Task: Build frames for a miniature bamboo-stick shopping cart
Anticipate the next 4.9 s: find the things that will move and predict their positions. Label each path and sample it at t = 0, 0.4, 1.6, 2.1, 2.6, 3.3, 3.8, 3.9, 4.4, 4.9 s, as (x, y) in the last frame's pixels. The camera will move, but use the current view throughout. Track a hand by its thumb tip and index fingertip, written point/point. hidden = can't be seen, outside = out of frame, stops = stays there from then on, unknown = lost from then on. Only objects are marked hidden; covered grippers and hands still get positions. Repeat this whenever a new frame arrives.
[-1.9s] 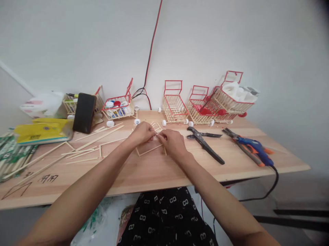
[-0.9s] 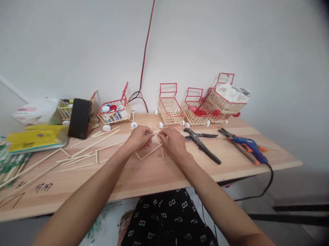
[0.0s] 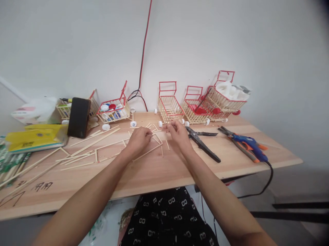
rectangular bamboo frame with extended crossbar: (146, 145) (145, 135) (151, 146) (153, 143) (144, 145) (139, 150) stops
short bamboo stick: (162, 152) (162, 152) (162, 152) (162, 152) (162, 152) (162, 153) (160, 133) (154, 134) (148, 138) (152, 139)
left hand: (150, 136)/(152, 141) (147, 123)/(147, 125) (154, 125)/(154, 128) (149, 122)/(150, 126) (144, 123)/(143, 127) (143, 128)/(141, 133) (149, 137)/(147, 138) (150, 138)/(148, 137) (150, 137)/(150, 135) (151, 137)/(148, 134)
right hand: (167, 125)/(167, 127) (160, 128)/(158, 132) (161, 130)/(161, 137) (163, 128)/(162, 134) (170, 125)/(165, 130) (163, 149)/(167, 150) (165, 136)/(164, 138) (159, 135)/(159, 137) (151, 138)/(152, 141) (156, 136)/(156, 147)

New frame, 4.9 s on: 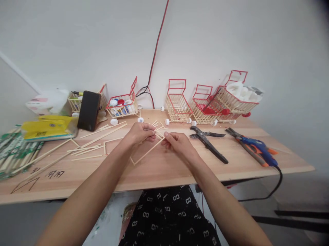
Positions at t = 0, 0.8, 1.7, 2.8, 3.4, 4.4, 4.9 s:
rectangular bamboo frame with extended crossbar: (146, 146) (147, 147) (148, 143) (149, 141) (151, 138) (152, 140) (151, 143)
short bamboo stick: (160, 135) (160, 135) (165, 132) (168, 132) hidden hidden hidden
right hand: (164, 133)/(163, 144) (162, 139)/(164, 144) (162, 138)/(166, 144) (160, 140)/(162, 145) (175, 130)/(174, 133) (165, 133)/(165, 136) (163, 132)/(163, 133)

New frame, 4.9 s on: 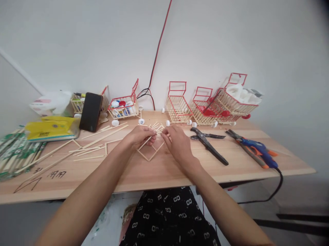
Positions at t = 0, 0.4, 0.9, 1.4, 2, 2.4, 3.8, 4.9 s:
short bamboo stick: hidden hidden hidden hidden (174, 147) (161, 137) (161, 133) (164, 136)
right hand: (164, 133)/(164, 135) (165, 138)/(167, 144) (165, 138)/(168, 144) (165, 137)/(168, 145) (179, 146)/(180, 150) (166, 137)/(166, 138) (165, 133)/(165, 136) (167, 139)/(168, 145)

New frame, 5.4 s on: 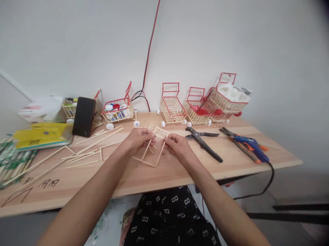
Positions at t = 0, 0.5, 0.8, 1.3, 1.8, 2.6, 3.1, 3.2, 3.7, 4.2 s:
rectangular bamboo frame with extended crossbar: (154, 148) (160, 147) (159, 145) (162, 144) (163, 146) stops
short bamboo stick: (160, 137) (161, 134) (162, 132) hidden hidden (163, 130) stops
left hand: (159, 135)/(154, 137) (161, 136)/(157, 137) (161, 134)/(156, 136) (163, 134)/(159, 136) (165, 135)/(161, 136) (160, 130)/(158, 130) stops

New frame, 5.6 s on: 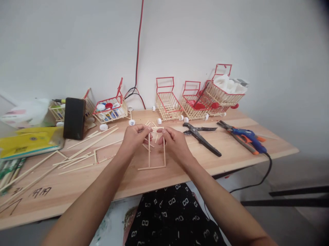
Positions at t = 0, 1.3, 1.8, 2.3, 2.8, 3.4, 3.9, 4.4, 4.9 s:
rectangular bamboo frame with extended crossbar: (157, 148) (165, 134) (157, 122) (131, 113) (136, 120) (147, 128) (147, 132) (130, 112) (129, 112)
left hand: (153, 128)/(152, 133) (147, 128)/(148, 124) (148, 122)/(147, 125) (119, 117)/(123, 118) (124, 120)/(128, 123) (137, 127)/(141, 132) (139, 129)/(141, 136) (117, 117)/(122, 120) (114, 118)/(121, 120)
right hand: (162, 131)/(157, 132) (178, 120)/(176, 124) (175, 120)/(172, 122) (160, 128)/(157, 128) (163, 130)/(161, 130) (140, 132)/(142, 136) (140, 135)/(141, 140) (146, 137)/(145, 139) (136, 136)/(137, 135)

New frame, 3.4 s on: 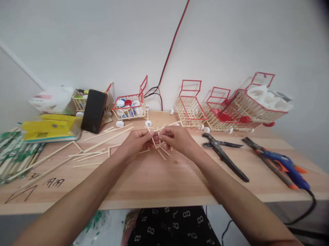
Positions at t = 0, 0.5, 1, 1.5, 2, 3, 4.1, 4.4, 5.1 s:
rectangular bamboo frame with extended crossbar: (167, 134) (165, 137) (152, 113) (150, 113) (156, 123) (158, 128) stops
narrow bamboo stick frame: (129, 149) (129, 149) (129, 149) (129, 149) (129, 149) (121, 151) (154, 151) (152, 151) (149, 154)
short bamboo stick: hidden hidden hidden hidden (156, 138) (165, 138) (157, 143) (157, 145) (155, 147)
left hand: (158, 132)/(159, 137) (159, 134)/(159, 141) (137, 117)/(141, 121) (134, 117)/(140, 120) (142, 122)/(147, 126) (140, 133)/(140, 138) (160, 140)/(156, 142) (158, 141)/(157, 142) (157, 143)/(156, 143)
right hand: (158, 137)/(160, 141) (157, 139)/(158, 144) (162, 142)/(161, 144) (151, 138)/(152, 137) (160, 140)/(161, 142) (166, 135)/(166, 138) (158, 144)/(158, 147) (157, 145)/(158, 149) (157, 148)/(155, 149)

